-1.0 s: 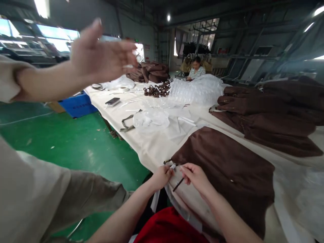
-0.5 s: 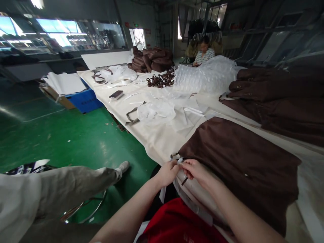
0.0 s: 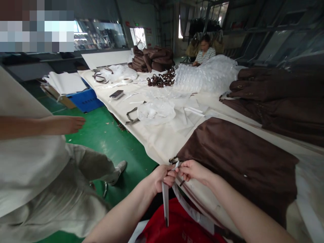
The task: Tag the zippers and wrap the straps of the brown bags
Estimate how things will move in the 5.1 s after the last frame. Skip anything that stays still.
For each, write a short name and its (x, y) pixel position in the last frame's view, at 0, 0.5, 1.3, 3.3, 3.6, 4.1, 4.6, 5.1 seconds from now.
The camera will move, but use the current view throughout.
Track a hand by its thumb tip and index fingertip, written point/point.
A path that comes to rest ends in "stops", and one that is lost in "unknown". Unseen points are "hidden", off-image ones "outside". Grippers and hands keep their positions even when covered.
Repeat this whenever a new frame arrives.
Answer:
brown leather bag: (240, 167) (239, 167) (240, 165) (203, 104) (207, 144) (206, 161) (212, 162) (212, 162)
long white paper strip: (166, 196) (167, 199) (155, 184) hidden hidden hidden hidden hidden
long white paper strip: hidden hidden hidden (301, 195) (308, 196) (310, 197) (278, 215) (192, 211)
left hand: (177, 166)/(177, 172) (178, 166)/(179, 177) (176, 179)/(179, 176) (251, 60)/(235, 73) (254, 179)/(262, 166) (267, 240)/(260, 200) (235, 189)/(235, 194) (198, 177)/(195, 185)
right hand: (178, 169)/(179, 173) (177, 170)/(179, 177) (175, 169)/(180, 178) (307, 227)/(303, 221) (318, 230)/(308, 226) (318, 230)/(312, 227) (294, 234)/(285, 226) (212, 200)/(203, 199)

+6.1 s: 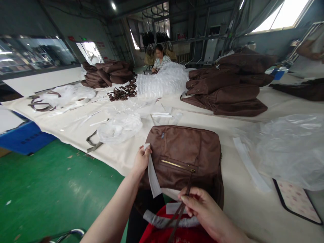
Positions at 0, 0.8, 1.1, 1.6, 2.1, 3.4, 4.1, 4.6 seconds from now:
long white paper strip: (152, 174) (157, 200) (155, 201) (154, 200) (164, 202) (163, 207) (174, 195) (188, 169)
left hand: (148, 147)/(151, 153) (164, 205)/(159, 209) (162, 210)/(158, 217) (159, 205)/(159, 216) (169, 213)/(157, 216) (185, 180)/(174, 188) (189, 170)/(185, 180) (188, 166)/(188, 172)
right hand: (183, 197)/(180, 198) (196, 182)/(195, 180) (195, 186)/(195, 183) (190, 193)/(192, 190) (177, 197)/(177, 196) (201, 180)/(196, 171) (198, 179)/(194, 177) (196, 177)/(194, 177)

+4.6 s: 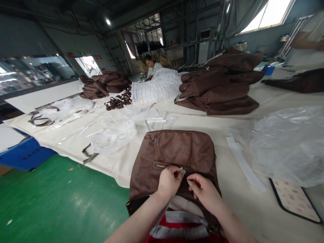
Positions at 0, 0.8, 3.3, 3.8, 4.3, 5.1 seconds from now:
long white paper strip: (181, 173) (179, 175) (178, 174) (181, 177) (181, 179) (182, 180)
left hand: (181, 170)/(182, 177) (178, 175)/(178, 180) (183, 181)/(179, 185) (184, 182)/(180, 188) (179, 183)/(179, 189) (179, 178)/(178, 189)
right hand: (189, 181)/(187, 182) (181, 177)/(181, 184) outside unknown

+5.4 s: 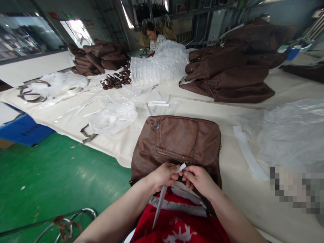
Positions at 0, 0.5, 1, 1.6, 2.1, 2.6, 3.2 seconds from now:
long white paper strip: (165, 190) (181, 173) (150, 180) (164, 205) (164, 208) (171, 192) (171, 192)
left hand: (183, 165)/(181, 175) (184, 169)/(184, 183) (177, 179)/(180, 173) (182, 172)/(179, 180) (184, 179)/(180, 185) (130, 139)/(132, 140) (137, 141)/(138, 140)
right hand: (183, 172)/(181, 176) (182, 170)/(185, 180) (184, 168)/(184, 181) (183, 173)/(183, 179) (181, 171)/(185, 181) (228, 170)/(228, 172) (206, 164)/(207, 163)

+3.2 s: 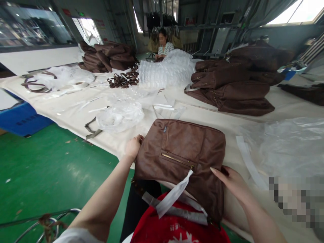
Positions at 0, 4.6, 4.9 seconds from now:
right hand: (211, 169)/(211, 168) (230, 161)/(210, 145) (198, 178)/(190, 161)

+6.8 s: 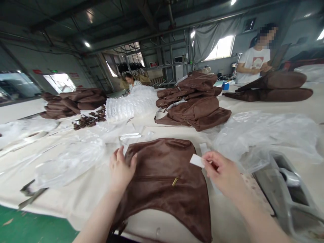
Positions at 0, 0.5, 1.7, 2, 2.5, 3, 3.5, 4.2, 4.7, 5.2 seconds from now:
brown leather bag: (165, 179) (157, 177) (159, 175) (159, 172) stops
small white paper piece: (197, 161) (160, 176) (167, 191) (169, 190) (168, 187) (167, 186) (164, 186) (164, 185) (166, 183) (164, 188)
left hand: (135, 154)/(124, 147) (161, 177)/(160, 179) (166, 192)/(169, 196) (168, 189)/(172, 193) (168, 187)/(170, 193) (166, 187)/(170, 189) (162, 188)/(166, 190) (162, 187)/(166, 188) (165, 194)/(169, 184) (161, 184)/(167, 188)
right hand: (204, 162)/(203, 163) (174, 181)/(175, 181) (176, 189)/(177, 193) (174, 191)/(176, 194) (176, 195)/(174, 198) (171, 190)/(170, 197) (168, 190)/(168, 197) (168, 187)/(165, 192) (166, 184)/(169, 192) (167, 185)/(166, 191)

